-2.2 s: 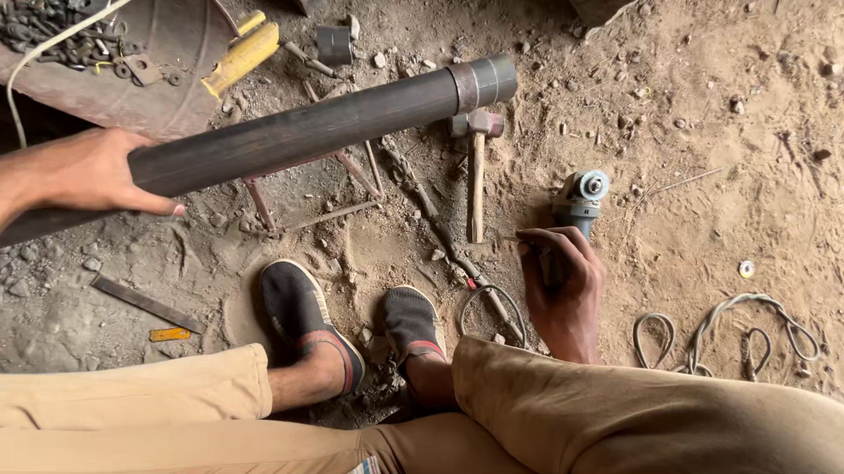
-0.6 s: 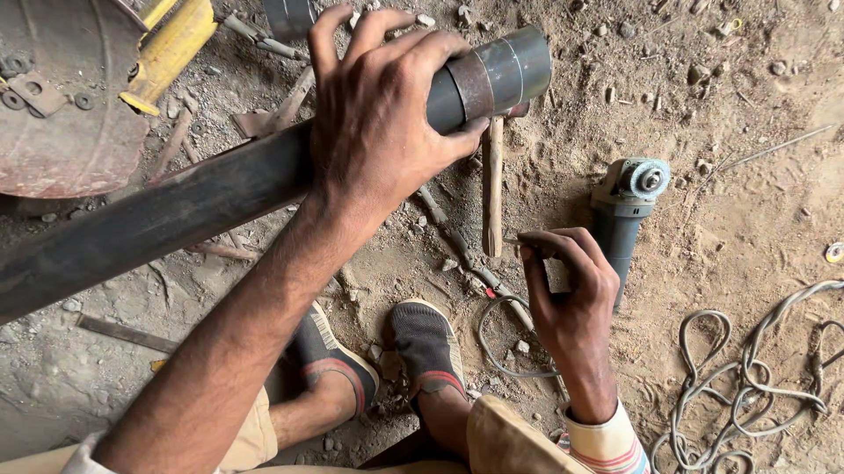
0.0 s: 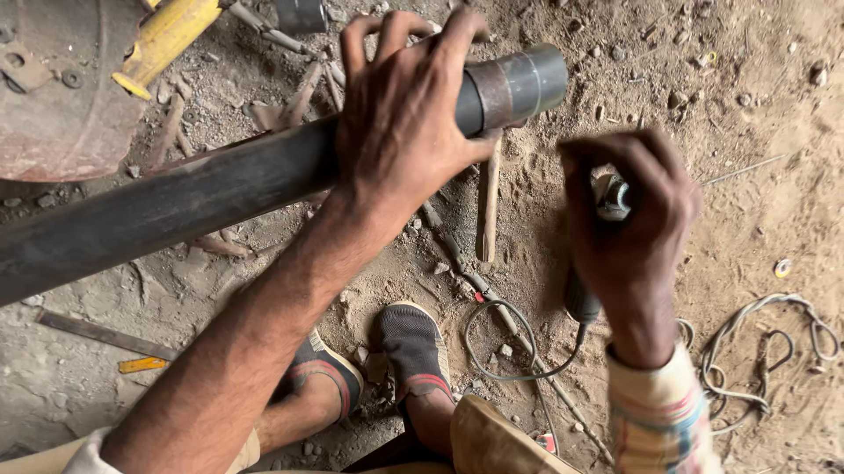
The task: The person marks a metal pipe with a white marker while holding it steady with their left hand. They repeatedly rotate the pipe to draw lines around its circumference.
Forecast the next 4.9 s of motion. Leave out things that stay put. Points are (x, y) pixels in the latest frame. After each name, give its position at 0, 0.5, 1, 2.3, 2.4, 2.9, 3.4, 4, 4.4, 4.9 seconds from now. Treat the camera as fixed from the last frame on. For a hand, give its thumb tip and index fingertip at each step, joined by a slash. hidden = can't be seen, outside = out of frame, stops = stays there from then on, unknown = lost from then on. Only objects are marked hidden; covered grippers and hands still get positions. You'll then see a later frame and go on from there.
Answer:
long dark metal pipe: (280, 166) (292, 177) (296, 183) (313, 171) (314, 171) (316, 169) (273, 145) (214, 76) (217, 75) (226, 111)
rusty metal guide ring: (491, 95) (524, 96) (530, 105) (530, 87) (534, 85) (539, 95) (502, 66) outside outside (491, 28)
thin white chalk marker: hidden hidden hidden hidden hidden hidden (556, 238) (538, 198) (535, 198) (559, 177)
left hand: (494, 125)/(475, 14) (534, 129)/outside (535, 136)/outside (539, 109)/outside (538, 114)/outside (534, 108)/outside (296, 205)/(267, 69) (126, 153)/(85, 96) (107, 111)/(72, 100) (329, 102)/outside
right hand: (564, 149)/(567, 140) (516, 43)/(515, 45) (514, 46)/(507, 38) (539, 119)/(534, 106) (540, 126)/(536, 110) (548, 144)/(545, 132) (568, 243)/(567, 232) (553, 208)/(551, 195) (546, 207)/(544, 192) (577, 184)/(575, 172)

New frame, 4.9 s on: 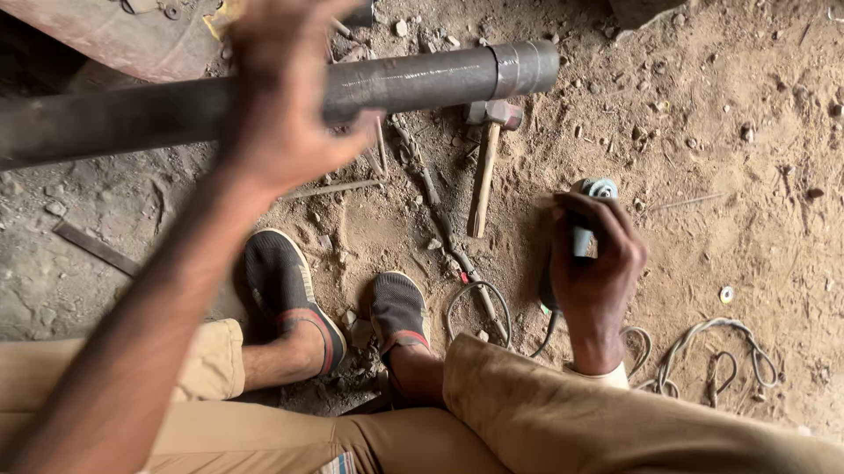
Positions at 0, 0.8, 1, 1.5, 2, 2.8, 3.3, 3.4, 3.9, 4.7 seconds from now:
long dark metal pipe: (283, 100) (324, 148) (324, 149) (330, 152) (329, 151) (329, 162) (334, 160) (334, 158) (334, 154) (276, 94)
rusty metal guide ring: (505, 70) (510, 113) (511, 115) (514, 116) (515, 116) (535, 123) (538, 124) (538, 125) (530, 111) (498, 62)
thin white chalk marker: (546, 200) (529, 201) (541, 189) (544, 177) (535, 128) hidden hidden hidden hidden (496, 231)
left hand: (365, 111)/(341, 14) (500, 154)/(488, 65) (502, 157)/(487, 69) (505, 160)/(490, 72) (510, 161)/(490, 69) (532, 158)/(502, 81) (525, 161)/(500, 68) (523, 162)/(500, 63) (525, 165)/(498, 39) (177, 161)/(170, 70)
right hand: (561, 207)/(560, 197) (544, 210)/(542, 201) (555, 192)/(554, 187) (558, 183)/(556, 177) (555, 125)/(550, 127) (527, 83)/(522, 76) (537, 91)/(527, 85) (536, 95)/(531, 92) (537, 135)/(535, 128) (510, 239)/(508, 231)

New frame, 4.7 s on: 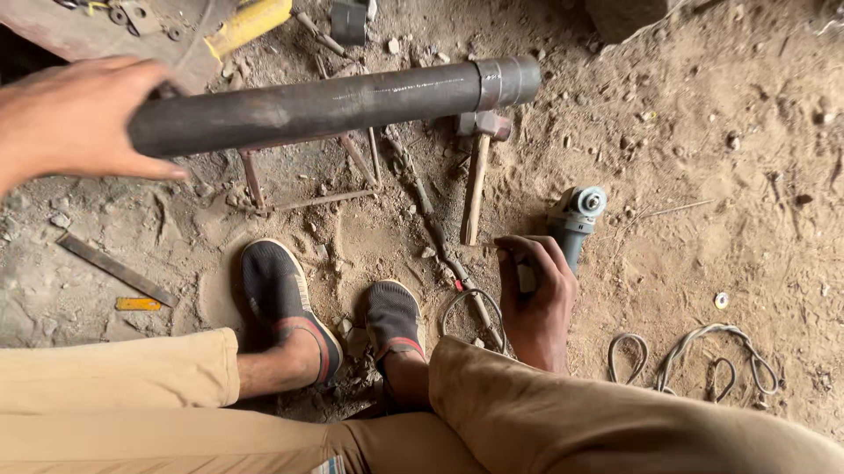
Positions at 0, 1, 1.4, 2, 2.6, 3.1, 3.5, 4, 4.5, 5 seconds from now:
long dark metal pipe: (277, 115) (264, 105) (270, 105) (278, 125) (311, 144) (311, 151) (322, 161) (328, 170) stops
rusty metal guide ring: (488, 83) (493, 75) (498, 75) (496, 90) (495, 113) (499, 118) (509, 126) (528, 135) stops
thin white chalk marker: (489, 244) (494, 242) (496, 241) (487, 235) (498, 247) (508, 176) (519, 107) hidden hidden hidden
left hand: (182, 180)/(177, 95) (162, 139)/(139, 103) (164, 164)/(150, 103) (386, 139)/(366, 55) (491, 153)/(477, 73) (497, 158)/(478, 79) (503, 164)/(481, 94) (531, 166)/(489, 90) (524, 165)/(491, 92) (516, 153)/(494, 90)
right hand: (503, 250)/(501, 243) (506, 244)/(505, 233) (507, 246)/(507, 238) (499, 241)/(500, 231) (507, 251)/(508, 242) (519, 219)/(520, 210) (539, 103)/(533, 108) (505, 83)/(503, 85) (510, 84)/(503, 84) (515, 113)/(514, 113)

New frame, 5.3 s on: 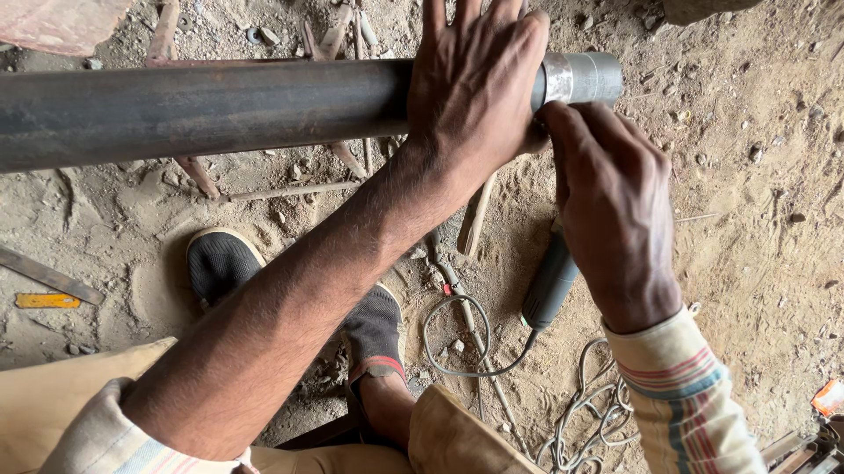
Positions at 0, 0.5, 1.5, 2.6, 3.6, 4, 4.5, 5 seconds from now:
long dark metal pipe: (306, 103) (288, 69) (232, 8) (245, 19) (261, 44) (267, 45) stops
rusty metal guide ring: (558, 78) (535, 59) (521, 10) (529, 20) (535, 39) (535, 50) stops
thin white chalk marker: hidden hidden (524, 240) hidden (554, 39) hidden hidden hidden
left hand: (527, 85)/(530, 20) (493, 118)/outside (399, 39)/outside (494, 74)/outside (521, 90)/outside (527, 77)/outside (531, 87)/outside (538, 91)/outside
right hand: (556, 122)/(551, 110) (567, 244)/(566, 231) (539, 251)/(539, 238) (565, 174)/(563, 164) (575, 42)/(568, 34) (552, 34)/(554, 24) (556, 38)/(558, 39) (561, 45)/(561, 45)

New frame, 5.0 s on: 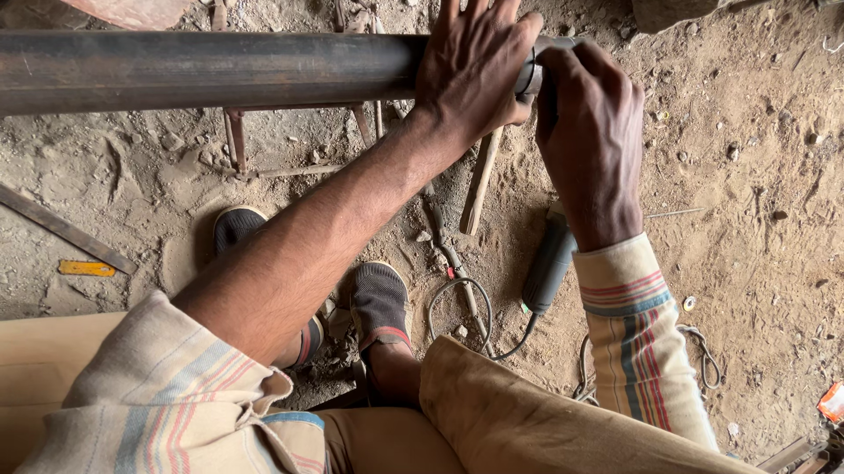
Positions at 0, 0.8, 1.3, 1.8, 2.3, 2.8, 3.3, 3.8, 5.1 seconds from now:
long dark metal pipe: (293, 68) (337, 62) (250, 31) (416, 29) (498, 64) (498, 64) (332, 37) (313, 42) (281, 38)
rusty metal guide ring: (530, 76) hidden hidden (461, 35) (468, 39) (474, 43) stops
thin white chalk marker: hidden hidden hidden hidden hidden hidden hidden (460, 240) (504, 220)
left hand: (529, 111)/(526, 23) (508, 111)/(506, 28) (476, 74)/(478, 0) (439, 66)/outside (558, 350)/(615, 289) (523, 114)/(566, 60) (461, 80)/outside (457, 85)/outside (452, 72)/outside
right hand: (545, 67)/(546, 67) (531, 233)/(534, 210) (501, 265)/(511, 240) (489, 258)/(494, 241) (477, 260)/(487, 236) (478, 255)/(485, 232) (484, 261)/(488, 243) (472, 247)/(467, 237) (548, 224)/(502, 211)

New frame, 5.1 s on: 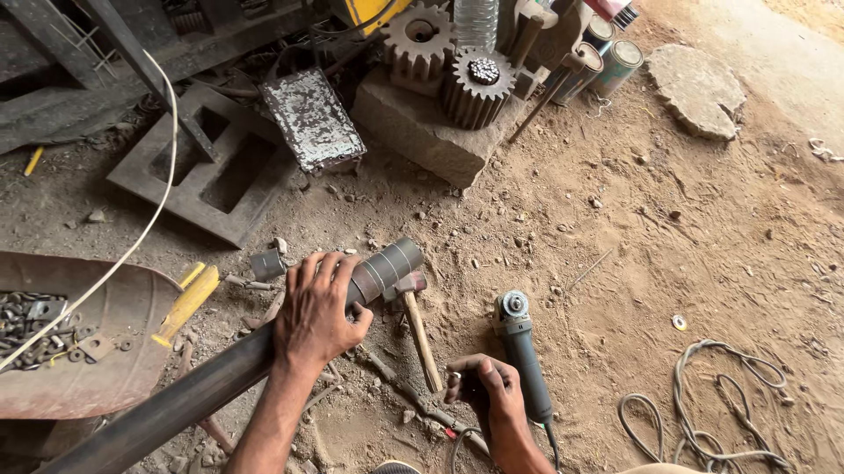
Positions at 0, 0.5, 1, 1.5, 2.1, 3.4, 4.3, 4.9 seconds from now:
long dark metal pipe: (231, 373) (199, 391) (227, 384) (242, 378) (253, 372) (237, 377) (222, 380) (219, 385)
rusty metal guide ring: (365, 282) (362, 281) (355, 296) (358, 302) (358, 304) (364, 291) (373, 276) (379, 276)
thin white chalk marker: (455, 378) (453, 368) (440, 386) (430, 389) (433, 390) (447, 377) (439, 365) (367, 271)
left hand: (360, 304)/(350, 257) (366, 312)/(348, 263) (358, 320)/(340, 278) (366, 322)/(344, 283) (363, 325)/(345, 287) (375, 313)/(348, 281) (387, 298)/(354, 262) (401, 289)/(339, 243)
right hand: (483, 363)/(453, 370) (464, 369)/(453, 360) (433, 392)/(435, 378) (424, 394)/(425, 382) (427, 395)/(428, 383) (441, 383)/(440, 375) (446, 372)/(449, 358) (368, 264)/(373, 263)

